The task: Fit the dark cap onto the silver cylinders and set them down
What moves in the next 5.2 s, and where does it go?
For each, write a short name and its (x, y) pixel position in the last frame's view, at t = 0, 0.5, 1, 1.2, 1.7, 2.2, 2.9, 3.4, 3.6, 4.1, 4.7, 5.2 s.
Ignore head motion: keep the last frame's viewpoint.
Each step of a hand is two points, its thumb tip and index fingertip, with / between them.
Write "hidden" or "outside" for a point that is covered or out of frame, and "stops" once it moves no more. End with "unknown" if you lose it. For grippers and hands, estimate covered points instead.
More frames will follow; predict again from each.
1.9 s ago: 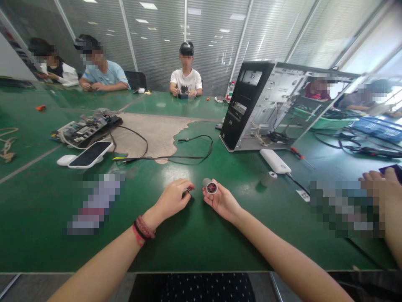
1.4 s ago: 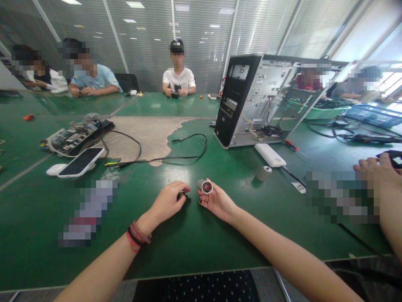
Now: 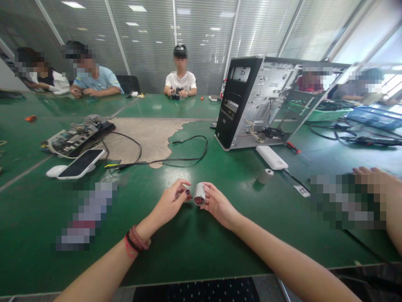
silver metal cylinder: (200, 194) (195, 198) (194, 198) (193, 196) (194, 200) (195, 199) (192, 200) (191, 199) (193, 195) (248, 181) (273, 187) (272, 188)
left hand: (188, 194)/(192, 188) (194, 206)/(196, 191) (192, 201)/(195, 192) (192, 199)/(195, 192) (192, 206)/(198, 195) (194, 206)/(199, 195) (189, 209)/(194, 196) (180, 199)/(189, 195) stops
right hand: (204, 187)/(202, 186) (197, 207)/(197, 189) (199, 205)/(198, 188) (201, 203)/(199, 187) (202, 200)/(197, 195) (203, 196)/(201, 195) (201, 207)/(200, 202) (192, 206)/(192, 193) (193, 202)/(194, 191) (241, 185)/(245, 178) (271, 187)/(279, 179) (200, 206)/(199, 201)

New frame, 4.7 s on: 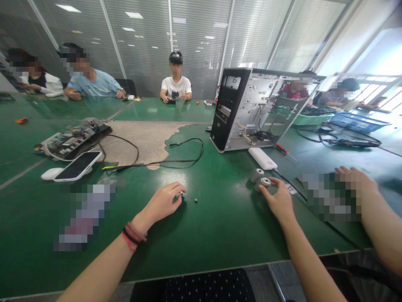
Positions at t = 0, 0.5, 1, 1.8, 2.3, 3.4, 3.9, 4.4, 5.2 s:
silver metal cylinder: (257, 175) (257, 175) (257, 175) (257, 175) (255, 174) (192, 195) (192, 192) (194, 196) (200, 192)
small dark cap: (195, 200) (194, 199) (255, 169) (264, 180) hidden (265, 180) stops
left hand: (179, 196)/(186, 195) (179, 196)/(186, 195) (179, 197)/(186, 195) (180, 197)/(186, 196) (179, 197)/(186, 196) (188, 200)/(191, 190) (191, 202)/(191, 195) (190, 189)/(188, 200) (189, 187)/(189, 199)
right hand: (261, 185)/(269, 178) (197, 204)/(195, 200) (256, 173)/(254, 170) (267, 181)/(266, 177) (254, 174)/(258, 173) (192, 204)/(193, 188) (196, 200)/(193, 189) (198, 188)/(196, 188) (201, 185)/(197, 194)

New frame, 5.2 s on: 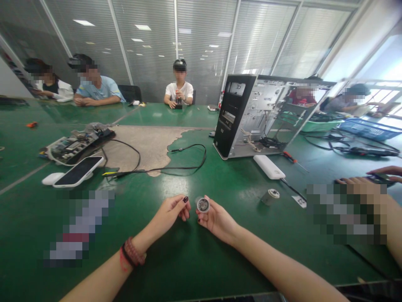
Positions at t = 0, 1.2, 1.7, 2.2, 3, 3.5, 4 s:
silver metal cylinder: (202, 205) (193, 210) (191, 211) (192, 216) (191, 216) (190, 210) (191, 210)
left hand: (190, 199)/(190, 211) (194, 219)/(195, 208) (192, 217)/(195, 205) (191, 225)/(193, 216) (190, 226)/(192, 217) (187, 219)/(190, 211) (186, 219)/(191, 208)
right hand: (204, 196)/(198, 206) (197, 218)/(197, 204) (197, 220)/(198, 203) (199, 215)/(194, 212) (200, 215)/(195, 213) (199, 212)/(197, 213) (200, 218)/(196, 212)

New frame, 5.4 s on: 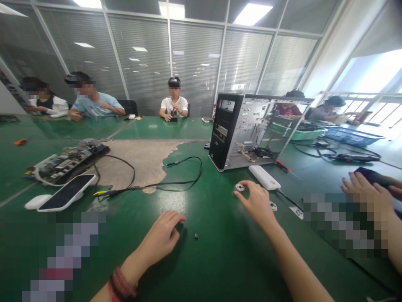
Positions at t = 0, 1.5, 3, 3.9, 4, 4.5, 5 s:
silver metal cylinder: (273, 207) (273, 207) (273, 207) (197, 221) (185, 224) (193, 223) (197, 224)
silver metal cylinder: (239, 190) (256, 198) stops
small dark cap: (196, 237) (205, 218) (259, 193) stops
left hand: (173, 229)/(187, 224) (176, 228)/(186, 226) (177, 231)/(186, 228) (176, 232)/(185, 229) (175, 230)/(183, 228) (182, 236)/(188, 233) (186, 235)/(188, 236)
right hand: (237, 192)/(239, 187) (210, 219)/(206, 218) (264, 203)/(267, 194) (201, 225)/(198, 212) (190, 228)/(187, 214) (194, 217)/(196, 210) (198, 210)/(194, 219)

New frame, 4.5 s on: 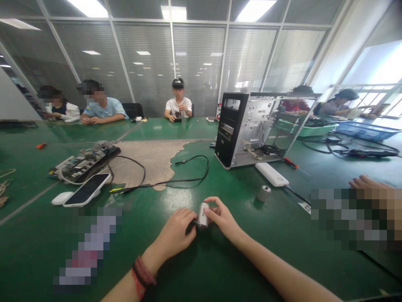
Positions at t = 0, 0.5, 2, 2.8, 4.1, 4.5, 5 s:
small dark cap: hidden hidden hidden hidden (208, 215) (206, 223) hidden
left hand: (193, 227)/(199, 224) (198, 226)/(199, 227) (196, 218)/(199, 218) (203, 227)/(203, 217) (196, 223)/(198, 214) (196, 226)/(199, 216) (192, 227)/(196, 219)
right hand: (204, 210)/(206, 204) (207, 204)/(204, 213) (205, 213)/(206, 209) (201, 231)/(203, 207) (211, 217)/(208, 215) (210, 230)/(206, 223) (204, 233)/(198, 211)

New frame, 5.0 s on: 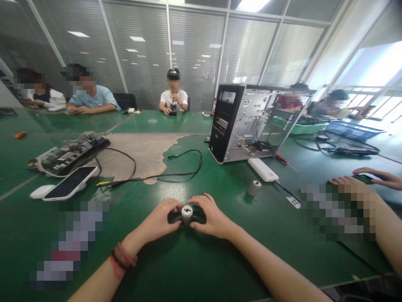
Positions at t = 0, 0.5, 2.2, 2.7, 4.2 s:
silver metal cylinder: (187, 214) (187, 220) hidden (259, 202) (259, 202)
right hand: (193, 227)/(188, 205) (187, 230)/(184, 216) unknown

